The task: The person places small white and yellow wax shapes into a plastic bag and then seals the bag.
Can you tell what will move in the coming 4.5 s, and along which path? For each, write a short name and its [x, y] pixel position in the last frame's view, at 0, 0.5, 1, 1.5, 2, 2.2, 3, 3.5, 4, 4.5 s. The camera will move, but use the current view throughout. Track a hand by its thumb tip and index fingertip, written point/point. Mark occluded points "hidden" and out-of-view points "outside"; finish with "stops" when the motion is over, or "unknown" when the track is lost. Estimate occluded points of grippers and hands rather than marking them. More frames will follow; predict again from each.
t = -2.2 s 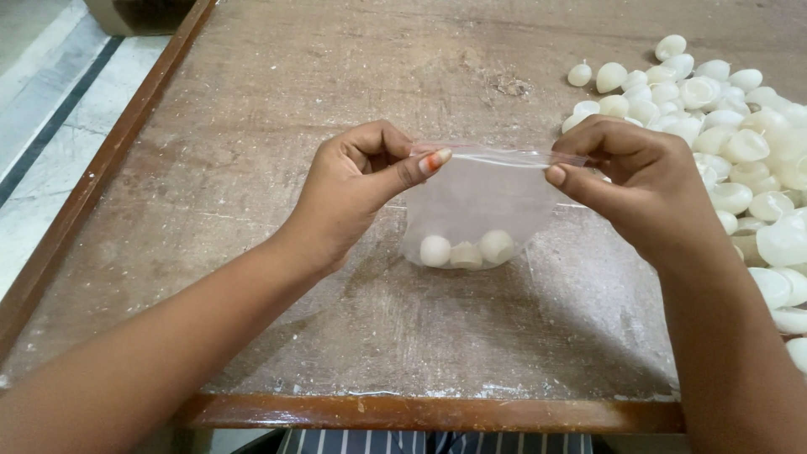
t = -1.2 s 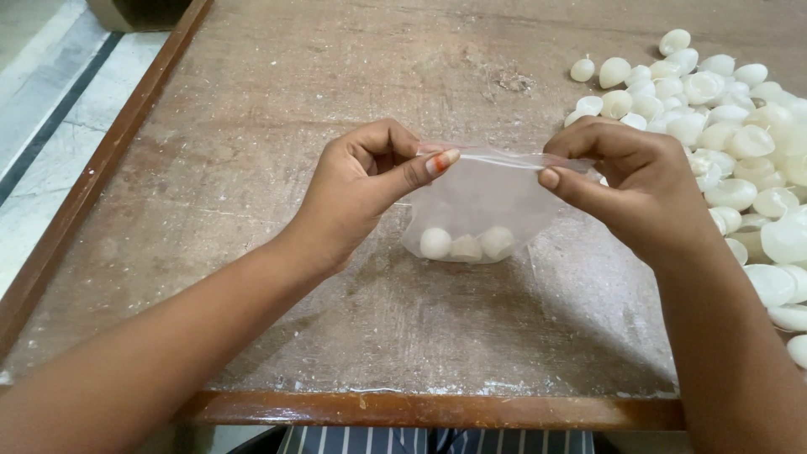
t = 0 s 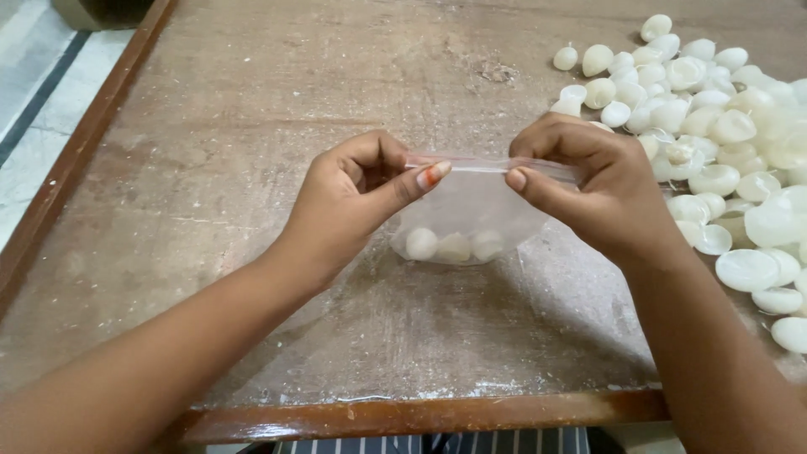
clear zip bag holding three wax pieces: [467, 211] [480, 215] [485, 222] [486, 223] [482, 226] [479, 225] [474, 236] [468, 237] stops
left hand: [436, 178]/[421, 185] [453, 190]/[443, 186] [460, 199]/[445, 200] [459, 204]/[450, 203] [455, 207]/[451, 215] [461, 207]/[459, 183] [463, 213]/[444, 214] [455, 208]/[447, 203] [452, 214]/[439, 208] [448, 215]/[438, 204]
right hand: [512, 183]/[516, 176] [514, 187]/[518, 180] [507, 194]/[513, 186] [499, 199]/[505, 190] [491, 206]/[497, 195] [492, 202]/[498, 193] [482, 213]/[489, 204] stops

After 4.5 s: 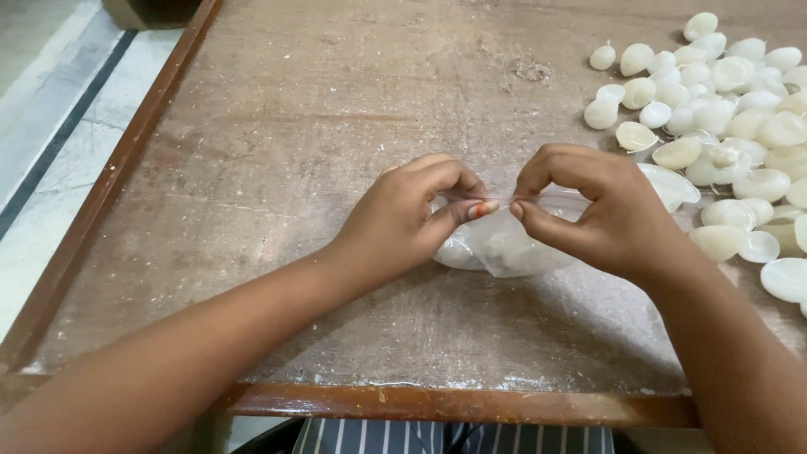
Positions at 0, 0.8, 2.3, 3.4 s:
clear zip bag holding three wax pieces: [499, 237] [491, 239] [495, 228] [496, 215]
left hand: [486, 214]/[477, 201] [485, 218]/[470, 211] [484, 206]/[454, 195] [482, 192]/[467, 184]
right hand: [517, 214]/[526, 207] [517, 224]/[521, 214] [525, 211]/[529, 204] [559, 191]/[551, 192]

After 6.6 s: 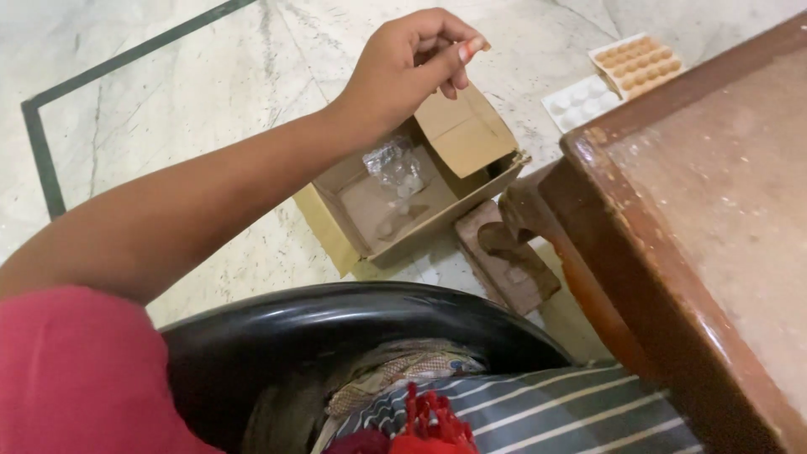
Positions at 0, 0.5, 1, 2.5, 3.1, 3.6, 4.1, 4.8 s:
left hand: [468, 52]/[477, 52] outside outside outside outside outside outside outside

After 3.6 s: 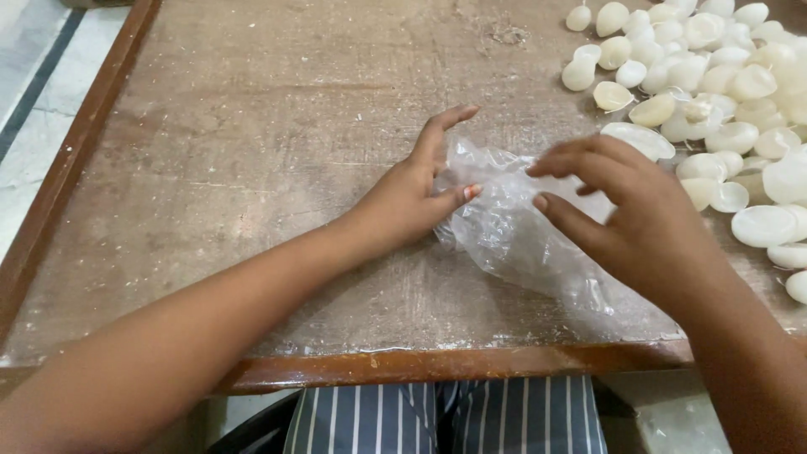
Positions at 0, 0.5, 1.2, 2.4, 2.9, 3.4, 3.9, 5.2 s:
crinkled clear plastic bag: [523, 230] [514, 225] [501, 217] [460, 194] [463, 193] [467, 187] [454, 187] [466, 198]
left hand: [481, 188]/[473, 109] [477, 188]/[431, 100] [434, 180]/[432, 167] [394, 198]/[426, 107] [388, 209]/[397, 140] stops
right hand: [544, 203]/[542, 183] [498, 124]/[494, 136] [505, 113]/[514, 116] [507, 197]/[505, 173] [543, 236]/[530, 203] [547, 242]/[526, 221] [502, 253]/[482, 203] [569, 143]/[513, 192]

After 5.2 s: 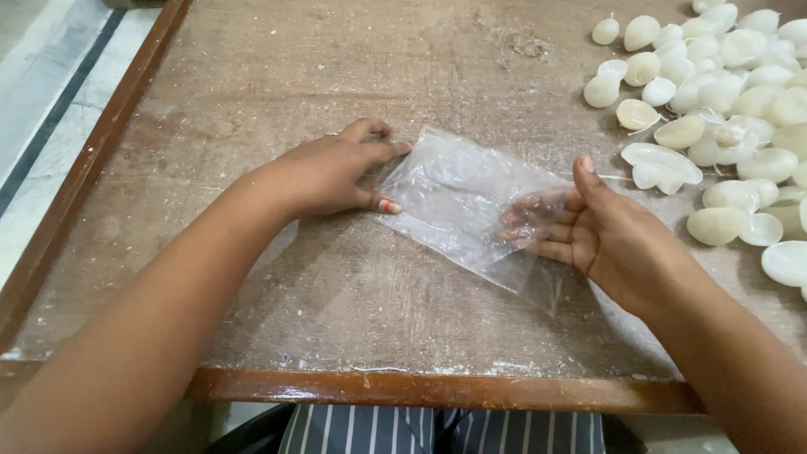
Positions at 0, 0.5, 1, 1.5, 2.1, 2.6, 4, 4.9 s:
crinkled clear plastic bag: [474, 212] [493, 217] [502, 217] [498, 210] stops
small off-white wax shape with wick: [728, 136] [728, 136] [728, 136] [728, 136] [699, 124] [650, 202] hidden hidden
left hand: [399, 218]/[411, 151] [452, 288]/[516, 119] [505, 285]/[558, 153] [500, 278]/[537, 160] [497, 279]/[532, 162] [498, 277]/[535, 162] [500, 277]/[536, 165] [508, 273]/[544, 158]
right hand: [582, 160]/[523, 207] [580, 200]/[546, 206] [530, 219]/[521, 196] [793, 106]/[777, 85] [682, 144]/[698, 120] [699, 181]/[666, 185] [647, 164]/[647, 145] [643, 130]/[637, 97]

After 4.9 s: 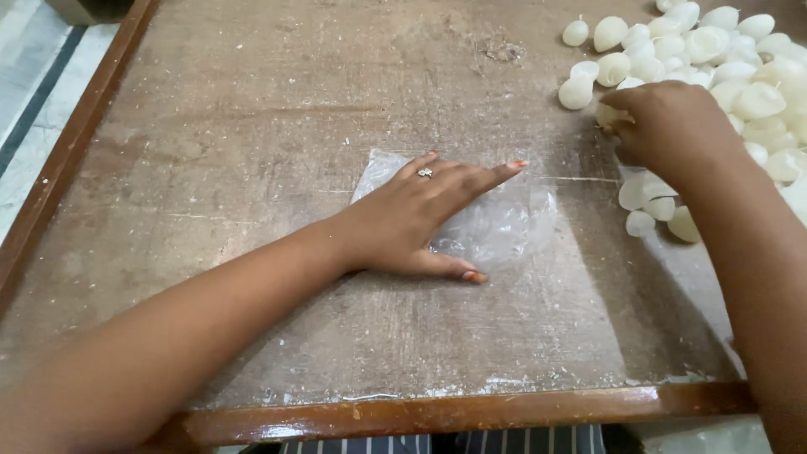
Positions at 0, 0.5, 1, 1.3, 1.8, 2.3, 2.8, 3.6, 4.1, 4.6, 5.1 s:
crinkled clear plastic bag: [473, 224] [473, 224] [465, 226] [461, 227] [456, 232] [457, 231] [453, 234] [423, 230] [441, 231] [433, 230] [440, 238]
yellow wax shape: [612, 116] [566, 167] [537, 210] [512, 224] [529, 223] [525, 226] [491, 225] [466, 218] [470, 218] hidden hidden
left hand: [483, 287]/[515, 168] [480, 288]/[513, 170] [475, 298]/[506, 156] [475, 300]/[509, 157] [476, 271]/[495, 219] [473, 230]/[467, 222] [470, 221]/[470, 210] [457, 217]/[471, 195] [467, 207]/[481, 188] [468, 204]/[485, 182] [476, 213]/[498, 188]
right hand: [613, 136]/[607, 103] [582, 180]/[577, 154] [570, 230]/[561, 203] [546, 237]/[543, 219] [530, 249]/[517, 202] [537, 250]/[501, 209] [509, 233]/[511, 208] [491, 232]/[487, 213] [486, 228]/[479, 196] [465, 241]/[483, 210] [488, 230]/[488, 209]

